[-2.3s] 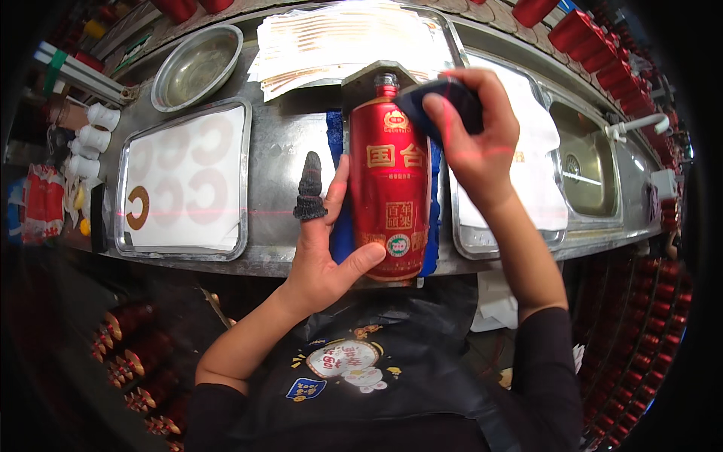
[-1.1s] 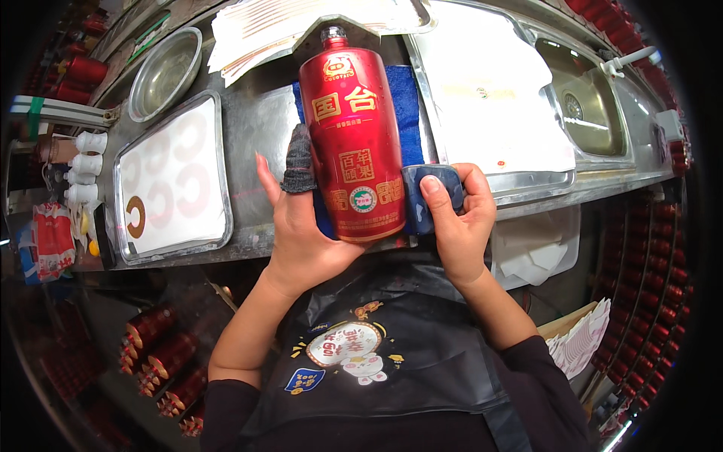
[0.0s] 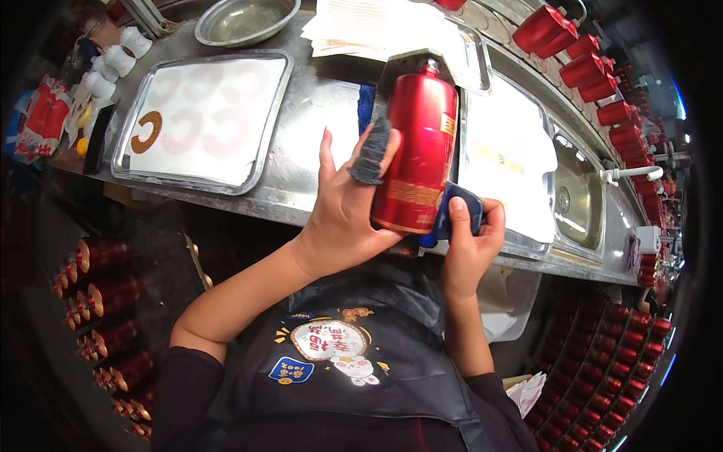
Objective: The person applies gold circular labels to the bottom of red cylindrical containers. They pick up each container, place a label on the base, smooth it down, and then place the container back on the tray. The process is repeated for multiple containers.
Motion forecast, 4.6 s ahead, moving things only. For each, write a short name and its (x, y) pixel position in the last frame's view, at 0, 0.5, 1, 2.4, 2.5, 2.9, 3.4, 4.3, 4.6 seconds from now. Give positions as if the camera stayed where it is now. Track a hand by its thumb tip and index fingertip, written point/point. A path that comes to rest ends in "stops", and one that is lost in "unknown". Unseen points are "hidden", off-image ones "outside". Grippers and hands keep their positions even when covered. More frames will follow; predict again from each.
red bottle with gold Chinese lettering: (416, 149) (416, 151) (415, 148) (413, 149) (411, 150) (433, 179) (163, 319) hidden hidden
dark blue scraper pad: (459, 210) (472, 214) (385, 241) (469, 183) (480, 207) (430, 232) (354, 266) (395, 271) (463, 261)
left hand: (407, 225)/(399, 141) (413, 221)/(402, 137) (410, 222)/(396, 126) (386, 239)/(383, 136) (385, 146)/(367, 124) (457, 81)/(437, 81) (136, 313)/(127, 305) (108, 189)/(99, 182) outside
right hand: (458, 201)/(465, 212) (462, 203)/(475, 215) (398, 252)/(379, 242) (469, 201)/(474, 200) (485, 202)/(493, 188) (420, 243)/(470, 183) (346, 297)/(321, 211) (366, 294)/(373, 217) (447, 257)/(470, 215)

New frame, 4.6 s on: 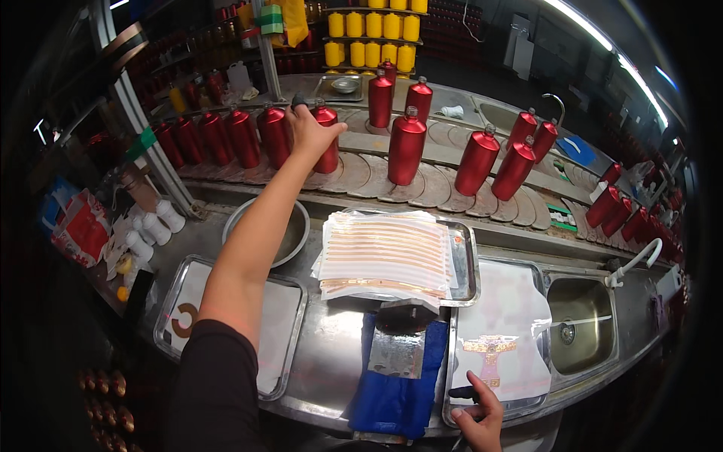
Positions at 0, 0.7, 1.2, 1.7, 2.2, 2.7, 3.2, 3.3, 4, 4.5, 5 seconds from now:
dark blue scraper pad: (469, 414) (436, 387) (427, 386) (418, 384) (407, 383) (421, 388) (405, 409) (390, 435) (416, 360) (395, 353) (392, 365)
plain red bottle: (324, 141) (283, 256) (320, 363) (342, 354) (346, 346) (346, 346) (346, 346) (346, 346) (346, 346) (340, 344) (340, 342)
gold C-shaped label: (184, 320) (184, 320) (184, 320) (184, 320) (235, 316) (200, 287) (194, 298) (204, 312) (345, 364) (342, 355) (343, 350)
left hand: (343, 122)/(301, 104) (227, 198)/(246, 203) (343, 380)/(349, 293) (248, 332)/(233, 317) (221, 315)/(204, 313) (193, 290)/(175, 281) (181, 290)/(174, 288) (193, 306)/(186, 306) (330, 382)/(290, 337) (333, 357)/(311, 309) (334, 355)/(311, 307)
right hand: (453, 415)/(469, 377) (418, 388)/(421, 346) (352, 386)/(340, 298) (344, 385)/(366, 335) (372, 396)/(391, 329) (390, 401)/(410, 341) (371, 402)/(389, 355) (358, 430)/(356, 413) (384, 361)/(386, 325) (374, 343)/(386, 282) (362, 341)/(376, 280)

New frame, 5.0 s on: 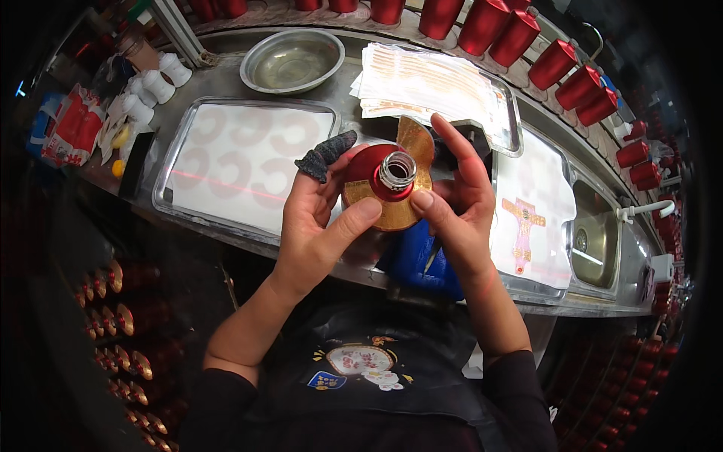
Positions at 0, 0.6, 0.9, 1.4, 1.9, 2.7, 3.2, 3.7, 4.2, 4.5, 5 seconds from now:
dark blue scraper pad: (441, 232) (439, 231) (435, 230) (430, 233) (432, 228) (439, 234) (430, 240) (422, 239) (432, 237) (451, 214) (434, 186)
plain red bottle: (382, 190) (380, 188) (379, 188) (373, 186) (372, 188) (369, 200) (365, 202) (367, 199) (367, 198) (367, 201) (370, 206)
gold C-shaped label: (395, 201) (386, 198) (367, 198) (399, 216) (422, 232) (407, 209) (410, 183) (413, 174) (415, 188) (412, 198) (398, 186)
left hand: (376, 206)/(350, 141) (370, 204)/(347, 138) (380, 248)/(353, 176) (392, 252)/(378, 210) (400, 229)/(337, 154) (364, 267)/(368, 153) (381, 218)/(369, 153) (380, 219)/(366, 153) (377, 217)/(362, 152) (372, 220)/(358, 152) (367, 239)/(360, 161)
right hand: (411, 193)/(435, 121) (417, 186)/(432, 120) (404, 201)/(427, 124) (407, 187)/(424, 120) (401, 173)/(407, 106) (406, 191)/(405, 126) (404, 187)/(390, 162) (396, 179)/(387, 161) (394, 203)/(394, 172) (440, 154)/(425, 159) (421, 193)/(429, 166)

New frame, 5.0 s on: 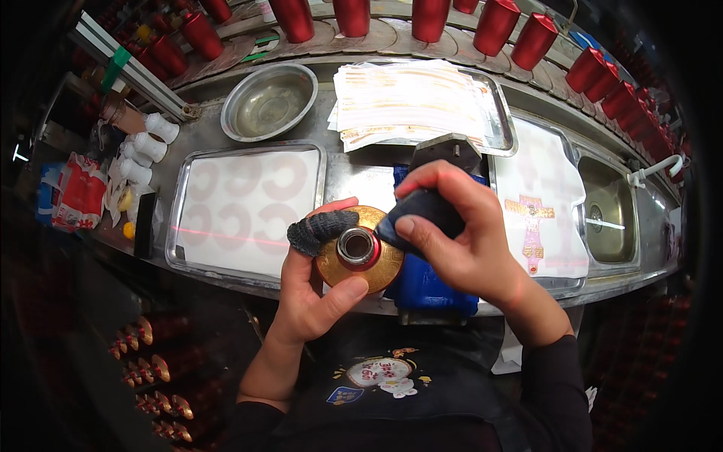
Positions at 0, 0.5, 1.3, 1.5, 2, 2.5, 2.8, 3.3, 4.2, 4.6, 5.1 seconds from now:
dark blue scraper pad: (420, 219) (446, 187) (403, 268) (387, 297) (406, 271) (405, 276) (411, 274) (395, 305) (369, 191) (352, 161) (404, 316)
plain red bottle: (359, 252) (362, 243) (367, 239) (371, 245) (375, 245) (365, 249) (379, 238) (382, 237) (360, 262) (362, 246) (371, 241)
gold C-shaped label: (360, 258) (376, 245) (384, 229) (386, 232) (394, 231) (383, 237) (391, 231) (384, 234) (379, 262) (382, 247) (380, 235)
left hand: (361, 285)/(344, 207) (377, 294)/(361, 200) (409, 260)/(354, 203) (413, 257)/(347, 220) (421, 275)/(362, 207) (402, 294)/(366, 198) (413, 282)/(376, 206) (416, 265)/(357, 214) (399, 313)/(346, 196) (398, 296)/(344, 192) (404, 280)/(340, 205)
right hand: (408, 229)/(412, 200) (430, 205)/(427, 177) (401, 278)/(392, 273) (396, 302)/(378, 309) (400, 283)/(395, 278) (403, 284)/(393, 278) (402, 284)/(394, 274) (406, 315)/(387, 324) (347, 201)/(352, 177) (334, 177)/(337, 158) (404, 325)/(391, 329)

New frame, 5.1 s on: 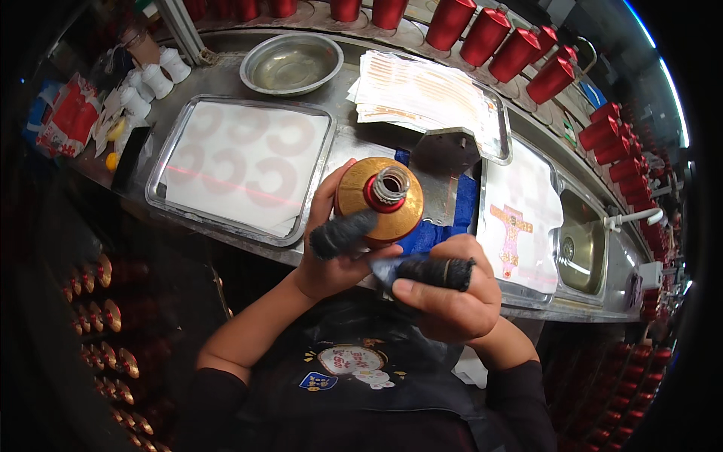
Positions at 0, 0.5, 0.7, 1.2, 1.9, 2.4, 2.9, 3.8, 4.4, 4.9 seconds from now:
dark blue scraper pad: (404, 277) (488, 264) (485, 285) (466, 290) (511, 252) (545, 299) (473, 331) stops
plain red bottle: (377, 203) (411, 195) (451, 242) (444, 220) stops
gold C-shaped label: (378, 206) (400, 114) (459, 176) (444, 163) (453, 162) hidden hidden hidden hidden hidden
thin gold strip label: hidden hidden hidden hidden (419, 96) (506, 239) (426, 280) (439, 288) stops
left hand: (396, 252)/(351, 166) (439, 206)/(388, 126) (487, 220)/(440, 182) (434, 178)/(390, 143) (389, 75)/(373, 66) (469, 232)/(480, 181) (383, 262)/(380, 224) (411, 277)/(394, 211) (412, 273)/(401, 216) (416, 276)/(404, 218)
right hand: (401, 288)/(394, 285) (494, 249)/(489, 233) (480, 274)/(475, 262) (427, 301)/(465, 233) (508, 216)/(520, 173) (536, 244)/(528, 256) (458, 291)/(460, 296) (471, 296)/(470, 303) stops

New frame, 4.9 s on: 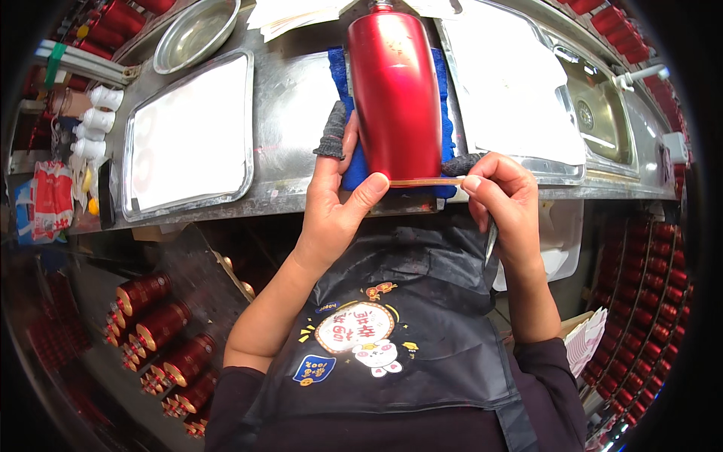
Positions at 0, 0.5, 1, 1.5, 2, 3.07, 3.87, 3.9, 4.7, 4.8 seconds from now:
dark blue scraper pad: (491, 237) (485, 235) (482, 230) (472, 230) (480, 236) (470, 233) (496, 228) (495, 228) (481, 234) (481, 232)
plain red bottle: (396, 97) (394, 96) (394, 96) (394, 96) (386, 98) (385, 97) (397, 98) (397, 98) (383, 100) (381, 102)
thin gold strip label: (425, 182) (418, 182) (417, 178) (405, 181) (405, 184) (399, 183) (424, 182) (424, 182) (406, 185) (405, 185)
left hand: (386, 176)/(352, 115) (385, 224)/(372, 192) (375, 216)/(362, 192) (388, 214)/(398, 189) (383, 201)/(369, 146) (393, 191)/(378, 131) (376, 214)/(380, 184) (377, 214)/(383, 184) (374, 217)/(356, 172) (373, 223)/(355, 181)
right hand: (469, 180)/(470, 191) (460, 177)/(464, 187) (458, 173)/(463, 181) (445, 175)/(449, 182) (446, 186)/(451, 191) (434, 186)/(440, 190) (461, 179)/(469, 184) (460, 178)/(468, 184) (447, 185)/(452, 189) (447, 182)/(455, 187)

